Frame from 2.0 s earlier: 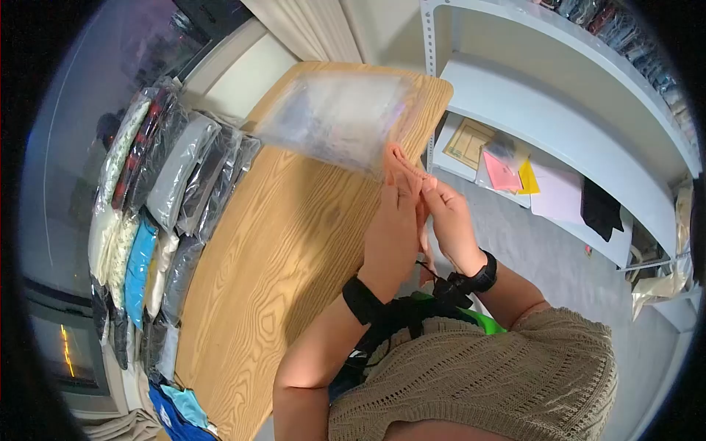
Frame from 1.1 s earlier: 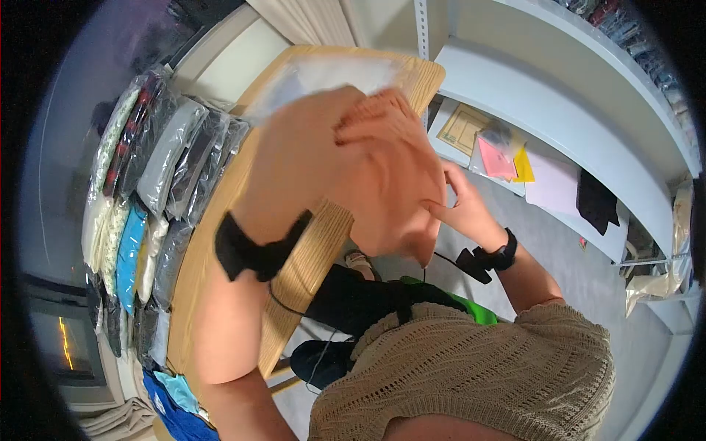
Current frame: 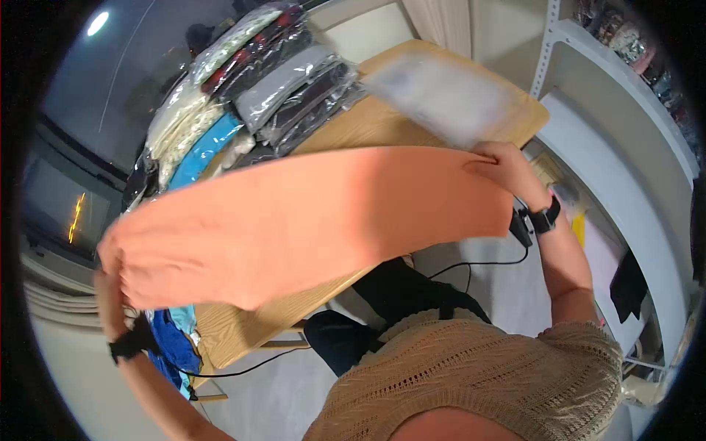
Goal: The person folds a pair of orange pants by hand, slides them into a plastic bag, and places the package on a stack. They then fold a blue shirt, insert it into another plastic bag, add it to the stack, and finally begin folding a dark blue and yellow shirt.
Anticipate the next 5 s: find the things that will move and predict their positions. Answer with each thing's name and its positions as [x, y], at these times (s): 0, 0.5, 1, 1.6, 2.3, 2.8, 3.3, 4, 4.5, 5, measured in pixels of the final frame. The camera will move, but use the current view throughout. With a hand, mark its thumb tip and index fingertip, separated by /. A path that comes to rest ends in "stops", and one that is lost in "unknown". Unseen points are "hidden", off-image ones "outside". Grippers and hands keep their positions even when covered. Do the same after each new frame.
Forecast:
orange pants: [309, 218] [294, 262] [291, 268] [291, 277] [294, 279] [295, 279] [288, 281] [300, 271] [295, 272] [295, 262]
left hand: [118, 249]/[126, 266] [241, 334]/[228, 320] [266, 327]/[261, 310] [262, 342]/[257, 323] [264, 345]/[259, 325] [268, 344]/[261, 327] [270, 340]/[260, 325] [248, 325]/[231, 312] [302, 331]/[288, 307] [304, 321]/[296, 296]
right hand: [471, 167]/[477, 163] [405, 179]/[416, 173] [408, 180]/[420, 186] [413, 198]/[420, 198] [412, 210]/[416, 211] [400, 196]/[405, 191] [396, 188]/[407, 183] [411, 149]/[417, 146] [423, 167]/[418, 166] [403, 162]/[396, 159]

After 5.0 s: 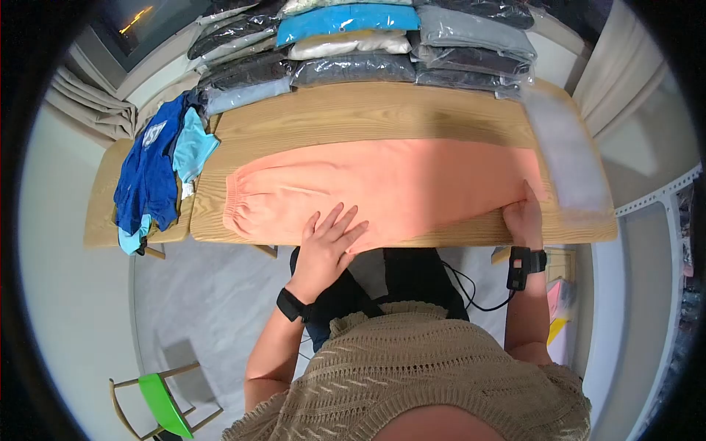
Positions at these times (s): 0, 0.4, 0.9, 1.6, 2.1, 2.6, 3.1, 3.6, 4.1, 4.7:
orange pants: [384, 190] [375, 190] [347, 194] [355, 192] [409, 186] [399, 183] [409, 168] stops
clear plastic bag: hidden hidden hidden hidden hidden hidden [578, 153] [572, 151] [583, 157] [475, 181]
left hand: [351, 255]/[367, 225] [354, 257]/[368, 228] [326, 234]/[316, 203] [233, 181]/[234, 174] [385, 195]/[389, 152] [385, 255]/[404, 214] [395, 241]/[403, 210] unknown
right hand: [525, 183]/[520, 175] [455, 176]/[463, 154] [389, 212]/[378, 189] [390, 222]/[384, 198] [392, 212]/[391, 189] [428, 200]/[425, 174] [548, 169]/[562, 159] [567, 170]/[570, 173] [587, 157]/[579, 149] [384, 232]/[387, 218]

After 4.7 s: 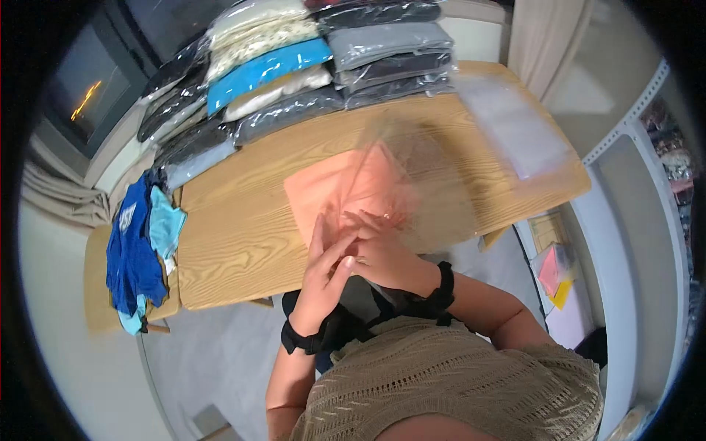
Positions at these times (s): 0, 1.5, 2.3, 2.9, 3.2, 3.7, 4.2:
orange pants: [344, 196] [398, 180] [462, 181] [359, 274] [349, 265] [323, 232] [308, 242]
clear plastic bag: [408, 193] [258, 242] [270, 223] [273, 224] [266, 222] [245, 219] [245, 236]
left hand: [351, 259]/[354, 238] [263, 295]/[249, 267] [329, 294]/[316, 265] [290, 287]/[280, 249] [296, 283]/[284, 248] [290, 289]/[288, 250] [281, 300]/[278, 309]
right hand: [344, 263]/[344, 249] [437, 171]/[434, 159] [532, 167]/[510, 155] [384, 229]/[372, 234] [367, 228]/[357, 232] [335, 206]/[325, 207] [320, 211]/[310, 224]

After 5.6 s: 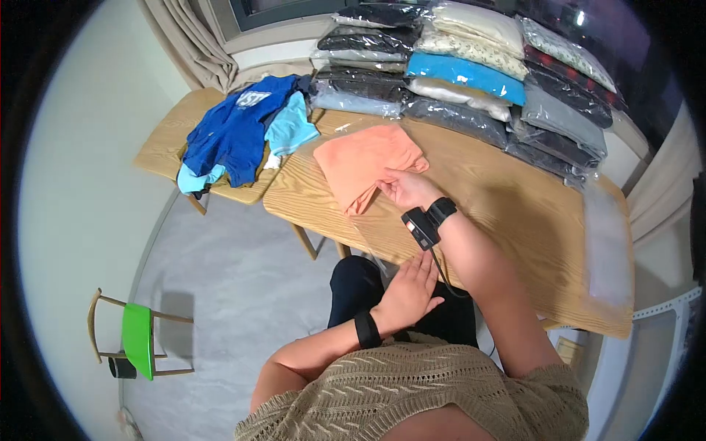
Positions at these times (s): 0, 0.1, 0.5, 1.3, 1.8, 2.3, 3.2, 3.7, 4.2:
orange pants: [367, 163] [365, 159] [362, 180] [370, 169] [372, 171] [376, 170] [392, 181] [423, 224] [458, 179]
clear plastic bag: [377, 193] [374, 189] [385, 203] [380, 202] [397, 215] [399, 215] [406, 220] [433, 207] [447, 232]
left hand: [441, 300]/[434, 265] [438, 300]/[433, 266] [426, 294]/[427, 267] [412, 307]/[423, 284] [338, 237]/[341, 257] [336, 241]/[337, 255] [334, 237]/[335, 251] [300, 130]/[307, 136] [370, 218]/[375, 233]
right hand: [383, 168]/[380, 174] [378, 165]/[376, 169] [379, 187]/[378, 192] [394, 180]/[388, 184] [478, 194]/[480, 216] [467, 199]/[468, 219] [459, 207]/[460, 223] [532, 140]/[527, 151] [536, 237]/[532, 249]

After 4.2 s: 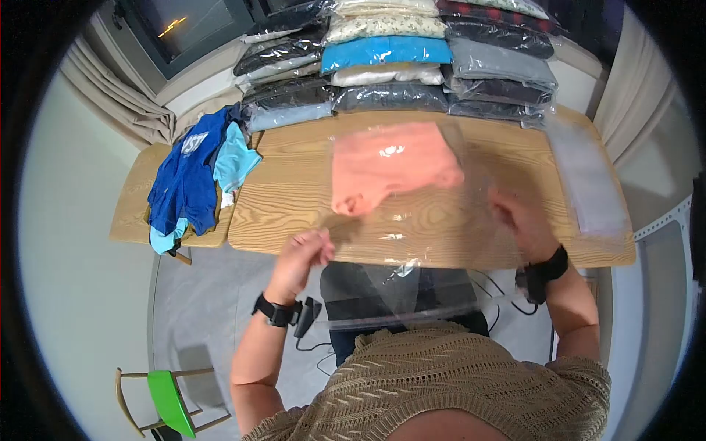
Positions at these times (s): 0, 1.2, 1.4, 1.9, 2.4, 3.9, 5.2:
orange pants: [394, 163] [408, 203] [411, 207] [411, 207] [408, 197] [403, 205] [411, 202]
clear plastic bag: [399, 220] [418, 217] [424, 207] [422, 206] [423, 196] [410, 204] [417, 202]
left hand: [319, 230]/[330, 243] [342, 237]/[353, 246] [346, 227]/[356, 245] [349, 217]/[354, 236] [398, 218]/[396, 182] [384, 232]/[398, 201] [361, 250]/[368, 228]
right hand: [499, 195]/[498, 209] [492, 228]/[487, 229] [495, 225]/[492, 235] [475, 224]/[483, 211] [425, 220]/[430, 197] [443, 223]/[442, 200] [470, 224]/[473, 192]

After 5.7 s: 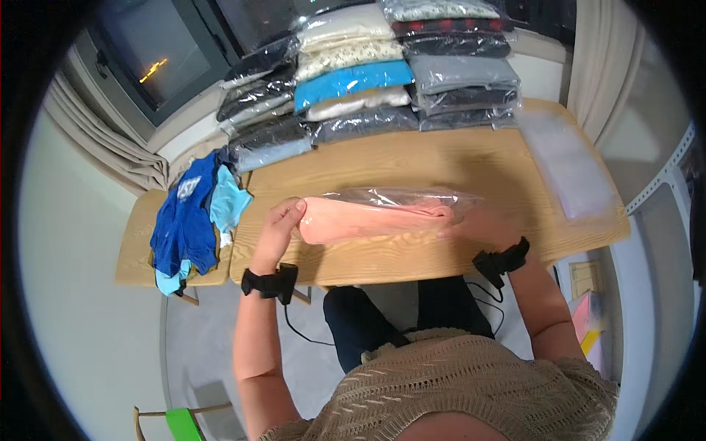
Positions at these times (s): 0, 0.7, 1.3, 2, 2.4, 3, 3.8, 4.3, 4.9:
orange pants: [378, 217] [383, 195] [395, 211] [426, 152] outside outside outside stops
clear plastic bag: [388, 214] [387, 193] [400, 211] [426, 156] outside outside outside stops
left hand: [300, 204]/[311, 210] [320, 215]/[320, 220] [339, 234]/[347, 239] [313, 241]/[315, 248] [316, 243]/[316, 250] [315, 243]/[315, 252] [227, 252]/[224, 250] [208, 258]/[205, 255] [230, 185]/[235, 184]
right hand: [441, 235]/[441, 192] [446, 210]/[441, 209] [432, 233]/[415, 231] [478, 147]/[458, 143] outside outside [355, 214]/[346, 219] stops

